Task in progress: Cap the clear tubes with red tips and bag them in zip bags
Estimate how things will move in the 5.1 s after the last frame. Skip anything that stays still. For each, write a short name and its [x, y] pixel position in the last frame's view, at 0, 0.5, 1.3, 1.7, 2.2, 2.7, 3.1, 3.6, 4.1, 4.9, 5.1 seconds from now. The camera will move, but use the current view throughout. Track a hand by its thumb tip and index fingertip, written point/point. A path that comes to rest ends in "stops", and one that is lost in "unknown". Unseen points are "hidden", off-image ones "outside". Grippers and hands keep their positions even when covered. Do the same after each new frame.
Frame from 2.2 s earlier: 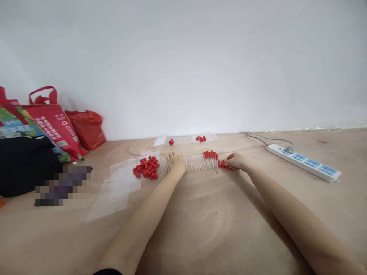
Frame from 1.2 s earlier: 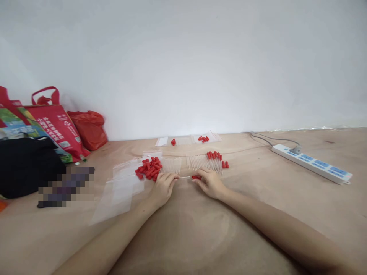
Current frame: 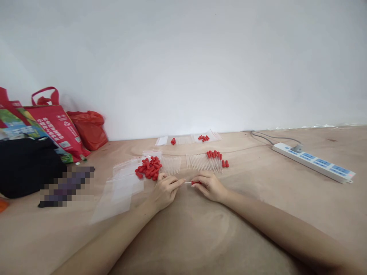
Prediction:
red rubber tip: [195, 183] [194, 184] [222, 147] [222, 154] stops
clear glass tube: [184, 183] [184, 185] [221, 159] [223, 166] stops
red rubber tip: [227, 163] [227, 163] [227, 163] [227, 163] [227, 164] [229, 160] [215, 151] [194, 177] [194, 177] [195, 186] [195, 185]
clear glass tube: hidden hidden hidden hidden hidden [175, 163] [176, 164] [181, 178] [182, 179] [184, 185] [184, 185]
left hand: [179, 183]/[187, 182] [182, 185]/[187, 186] [182, 181]/[183, 169] [183, 183]/[184, 172] [178, 178]/[177, 175] [182, 162]/[179, 163] [182, 160]/[179, 161] [178, 179]/[182, 179] [180, 181]/[186, 179] [177, 187]/[189, 185] [179, 187]/[189, 186]
right hand: [193, 185]/[191, 186] [192, 188]/[190, 188] [221, 142]/[219, 143] [219, 153]/[221, 152] [224, 164]/[228, 166] [228, 158]/[228, 160] [211, 152]/[212, 153] [194, 181]/[191, 181] [193, 181]/[191, 181] [192, 189]/[190, 188] [192, 189]/[190, 188]

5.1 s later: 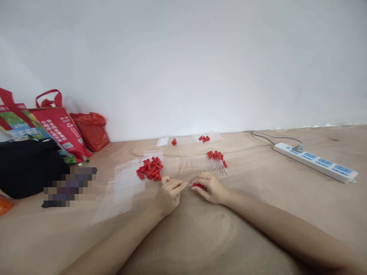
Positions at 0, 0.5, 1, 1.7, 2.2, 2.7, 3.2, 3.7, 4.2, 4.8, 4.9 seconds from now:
red rubber tip: [196, 185] [195, 184] [228, 148] [226, 156] stops
clear glass tube: [185, 185] [184, 185] [220, 155] [230, 166] stops
red rubber tip: [225, 164] [225, 164] [225, 164] [225, 164] [225, 164] [227, 163] [195, 172] [195, 179] [195, 179] [194, 183] [194, 183]
clear glass tube: hidden hidden hidden [176, 163] [183, 165] [183, 182] [183, 183] [184, 180] [183, 180] [184, 184] [184, 184]
left hand: [180, 186]/[190, 186] [183, 186]/[192, 185] [182, 179]/[181, 172] [183, 164]/[179, 163] [178, 168]/[178, 169] [178, 182]/[181, 185] [184, 183]/[183, 184] [183, 180]/[183, 182] [185, 181]/[188, 181] [186, 184]/[188, 187] [186, 184]/[188, 188]
right hand: [193, 189]/[191, 187] [191, 188]/[189, 189] [225, 145]/[228, 149] [224, 154]/[228, 154] [225, 164]/[229, 166] [226, 161]/[230, 164] [198, 174]/[195, 171] [195, 182]/[194, 184] [194, 182]/[193, 183] [194, 186]/[190, 186] [194, 187]/[190, 186]

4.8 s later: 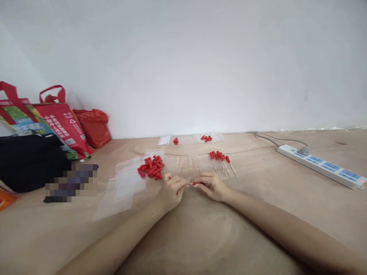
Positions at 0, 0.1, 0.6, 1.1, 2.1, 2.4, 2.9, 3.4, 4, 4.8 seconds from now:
red rubber tip: [196, 183] [196, 184] [195, 183] [210, 150] [228, 155] [228, 155] [227, 158] hidden hidden hidden
clear glass tube: [185, 184] [185, 184] [185, 184] [206, 167] [226, 167] [226, 166] [227, 168] hidden hidden hidden
clear glass tube: hidden hidden hidden hidden hidden hidden hidden hidden [223, 164] [200, 181]
left hand: [187, 184]/[189, 187] [187, 184]/[189, 188] [188, 184]/[189, 188] [192, 190]/[194, 182] stops
right hand: [196, 186]/[192, 186] [196, 187]/[192, 186] [192, 187]/[191, 187] [209, 153]/[207, 147] [221, 159]/[226, 152] [226, 157]/[228, 153] [224, 160]/[223, 161] [221, 160]/[221, 162] [224, 158]/[225, 159] [209, 181]/[212, 184]

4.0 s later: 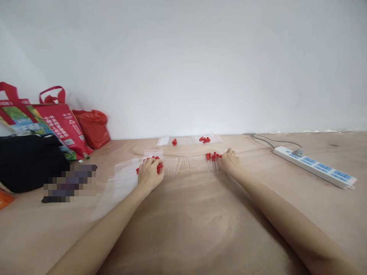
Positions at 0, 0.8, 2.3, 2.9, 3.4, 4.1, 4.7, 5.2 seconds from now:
red rubber tip: hidden [151, 164] [181, 181] [184, 189] [185, 191] [213, 153] [221, 155] [220, 156]
clear glass tube: [221, 165] [198, 182] [194, 182] [196, 188] [196, 191] [223, 161] [225, 165] hidden
left hand: [164, 168]/[163, 166] [161, 165]/[159, 165] [183, 184]/[186, 181] [186, 190]/[189, 192] [187, 193]/[188, 197] [185, 188]/[186, 174] [185, 189]/[187, 183] [185, 189]/[187, 186]
right hand: [222, 159]/[223, 161] [207, 181]/[209, 184] [198, 184]/[194, 187] [199, 188]/[197, 191] [196, 191]/[196, 196] [220, 158]/[221, 162] [221, 162]/[221, 163] [217, 160]/[219, 163]

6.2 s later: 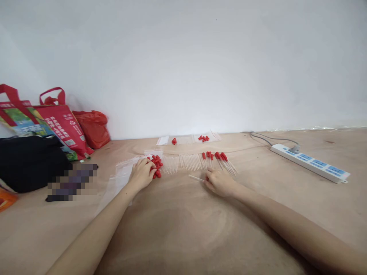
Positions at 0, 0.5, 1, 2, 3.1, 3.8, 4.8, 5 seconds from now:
red rubber tip: [150, 168] [183, 185] [184, 179] [184, 186] [189, 177] [215, 153] hidden hidden
clear glass tube: [198, 179] [197, 181] [196, 178] [196, 185] [202, 179] [217, 164] hidden hidden
left hand: [154, 168]/[154, 169] [182, 186]/[186, 186] [183, 180]/[186, 181] [187, 187]/[188, 189] [186, 184]/[189, 173] [185, 185]/[186, 179] [183, 183]/[183, 180] [167, 170]/[166, 170]
right hand: [205, 182]/[207, 182] [200, 182]/[204, 184] [201, 180]/[201, 182] [200, 184]/[201, 188] [203, 178]/[205, 182] [212, 158]/[216, 159] [208, 160]/[210, 161] [211, 158]/[214, 160]

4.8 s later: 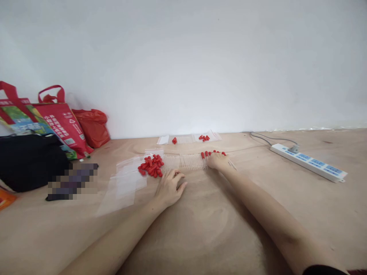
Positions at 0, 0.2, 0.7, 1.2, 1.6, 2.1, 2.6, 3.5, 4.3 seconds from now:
red rubber tip: hidden hidden [152, 159] [181, 179] [182, 182] [185, 182] [186, 188] [188, 186] [210, 153]
clear glass tube: [209, 163] [210, 163] [200, 176] [204, 174] [199, 180] [197, 182] [198, 187] [202, 187] [213, 162]
left hand: [184, 182]/[184, 179] [168, 169]/[166, 169] [164, 160]/[159, 162] [177, 180]/[176, 182] [184, 182]/[185, 185] [186, 183]/[189, 184] [188, 189]/[190, 192] [187, 189]/[189, 179] [183, 186]/[184, 183]
right hand: [209, 159]/[210, 160] [211, 158]/[215, 159] [208, 179]/[201, 175] [208, 177]/[206, 178] [203, 181]/[199, 182] [201, 185]/[197, 186] [202, 187]/[198, 189] [202, 186]/[203, 190] [208, 155]/[209, 159]

